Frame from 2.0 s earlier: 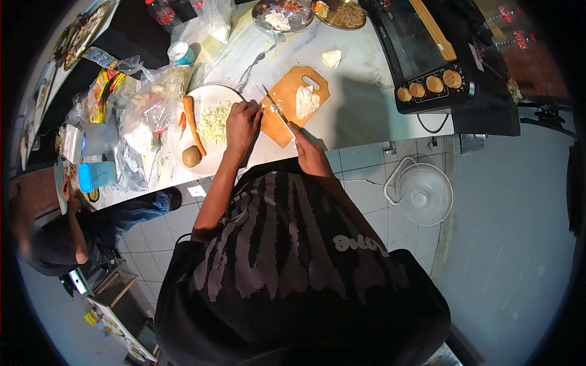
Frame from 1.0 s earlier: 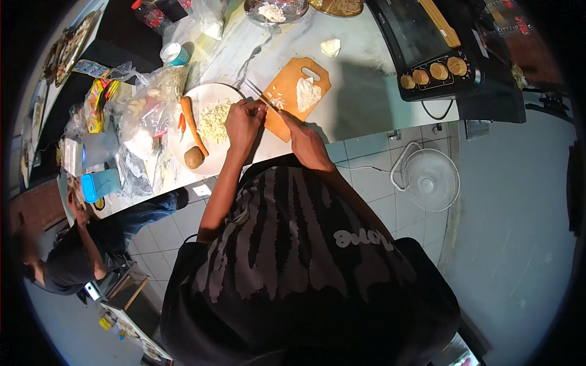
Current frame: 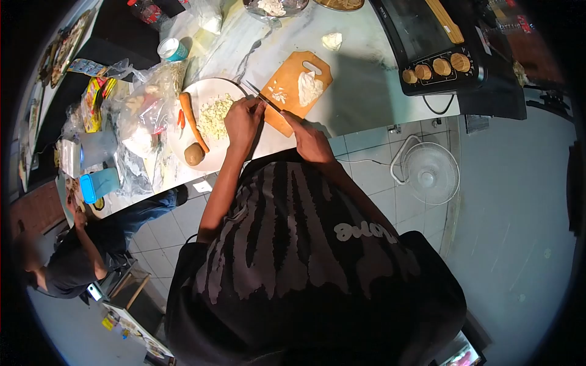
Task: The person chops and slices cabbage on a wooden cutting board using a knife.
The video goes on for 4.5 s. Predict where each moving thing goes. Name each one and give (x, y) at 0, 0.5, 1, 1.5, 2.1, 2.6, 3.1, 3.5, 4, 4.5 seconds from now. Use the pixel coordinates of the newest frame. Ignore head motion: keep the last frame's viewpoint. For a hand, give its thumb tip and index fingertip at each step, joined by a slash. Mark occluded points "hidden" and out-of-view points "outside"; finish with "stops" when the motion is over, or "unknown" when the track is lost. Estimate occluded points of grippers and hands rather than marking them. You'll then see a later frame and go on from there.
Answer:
kitchen knife: (272, 104) (274, 107) (267, 103) (274, 104) (284, 102) (290, 100) (295, 95) (295, 100) stops
left hand: (263, 103)/(259, 101) (262, 102)/(259, 101) (262, 102)/(255, 103) (263, 105)/(260, 103) (270, 104)/(264, 100) (278, 99)/(276, 90) (287, 101)/(281, 93) (282, 99)/(278, 90) stops
right hand: (297, 131)/(286, 110) (294, 129)/(285, 111) (296, 131)/(285, 111) (299, 131)/(290, 112) (300, 124)/(293, 107) (309, 123)/(304, 111) (317, 119)/(311, 108) (317, 123)/(310, 114) (317, 125)/(309, 113) (314, 122)/(307, 108)

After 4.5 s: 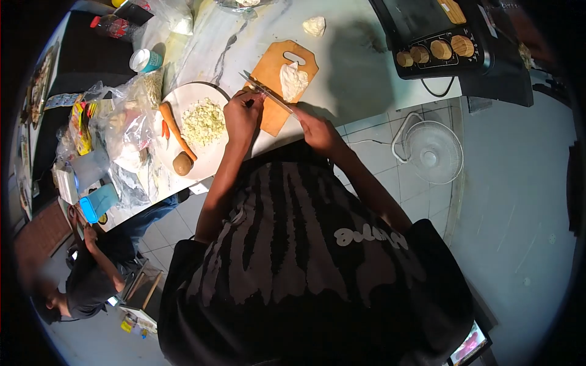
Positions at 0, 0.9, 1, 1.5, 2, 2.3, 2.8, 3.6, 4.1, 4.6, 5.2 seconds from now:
kitchen knife: (275, 99) (270, 97) (270, 97) (267, 96) (286, 95) (281, 100) (285, 82) (279, 100) (277, 99) (237, 123) (285, 100)
bunch of small cabbage bits: (259, 91) (260, 90) (260, 90) (261, 90) (260, 89) (256, 90) (260, 87) (261, 92) (252, 101) hidden hidden
left hand: (264, 93)/(259, 91) (260, 96)/(257, 93) (259, 97)/(257, 93) (258, 96)/(257, 93) (249, 97)/(249, 86) (250, 82)/(254, 72) (259, 92)/(262, 84) (260, 99)/(258, 68) (245, 107)/(245, 88) (214, 140)/(187, 122) (247, 106)/(248, 98)
right hand: (301, 118)/(292, 104) (298, 122)/(287, 106) (299, 123)/(287, 106) (298, 122)/(287, 107) (305, 111)/(303, 113) (306, 112)/(302, 118) (302, 102)/(301, 100) (299, 120)/(292, 98) (300, 118)/(291, 97) (259, 132)/(244, 115) (309, 125)/(300, 101)

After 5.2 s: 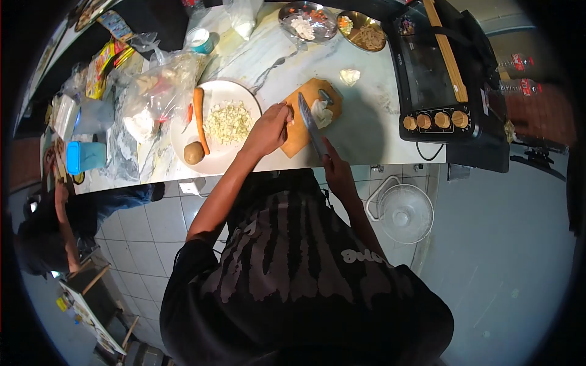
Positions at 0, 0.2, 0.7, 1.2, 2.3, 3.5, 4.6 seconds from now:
kitchen knife: (312, 128) (312, 131) (308, 133) (304, 135) (245, 138) (367, 106) (327, 101)
flat cabbage wedge: (321, 113) (321, 113) (321, 113) (321, 113) (321, 113) (303, 112) (297, 122)
left hand: (280, 122)/(286, 115) (279, 131)/(286, 122) (279, 138)/(286, 114) (282, 130)/(288, 112) (211, 120)/(198, 109) (301, 107)/(300, 98) (303, 124)/(299, 109)
right hand: (325, 156)/(325, 134) (323, 158)/(324, 137) (318, 162)/(320, 140) (313, 162)/(315, 142) (265, 154)/(255, 132) (354, 126)/(354, 131) (341, 129)/(336, 110)

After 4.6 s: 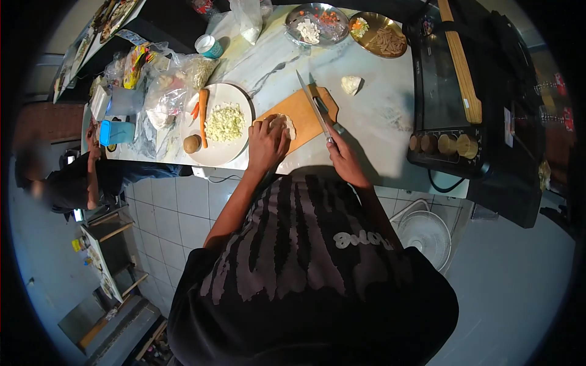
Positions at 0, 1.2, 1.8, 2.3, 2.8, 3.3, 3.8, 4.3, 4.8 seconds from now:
kitchen knife: (316, 110) (301, 108) (292, 136) (294, 136) (293, 135) stops
left hand: (288, 131)/(286, 116) (290, 139)/(288, 130) (288, 139)/(290, 132) (288, 138)/(287, 133) (287, 139)/(287, 134) (287, 138)/(286, 135) (286, 138)/(285, 120) (284, 134)/(281, 122) (283, 134)/(278, 131)
right hand: (329, 141)/(326, 120) (296, 135)/(305, 128) (310, 169)/(306, 149) (313, 170)/(306, 149) (318, 173)/(308, 149) (321, 169)/(309, 145) (320, 169)/(306, 149) (314, 168)/(305, 147) (315, 169)/(306, 141)

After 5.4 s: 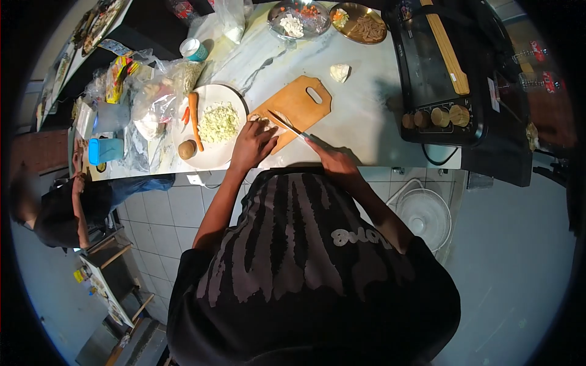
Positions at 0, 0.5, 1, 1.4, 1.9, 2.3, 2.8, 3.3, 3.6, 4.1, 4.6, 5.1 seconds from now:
kitchen knife: (290, 127) (292, 127) (342, 79) (313, 86) (292, 116) (290, 113) (289, 115) (289, 114) (289, 117) (288, 120) stops
flat cabbage wedge: (264, 126) (263, 131) (301, 98) stops
left hand: (275, 137)/(275, 126) (262, 132)/(258, 128) (301, 105)/(301, 90) (277, 121)/(276, 111) (280, 122)/(281, 113) (281, 121)/(281, 114) (280, 119)/(280, 114) (282, 119)/(277, 116) (280, 118)/(275, 117) stops
right hand: (322, 156)/(309, 133) (330, 153)/(316, 132) (353, 111)/(350, 98) (333, 115)/(331, 104) (318, 138)/(305, 120) (319, 138)/(306, 121) (323, 143)/(307, 119) (320, 141)/(304, 119) (319, 144)/(304, 122) (322, 147)/(303, 125) (318, 145)/(302, 123) (317, 146)/(299, 124)

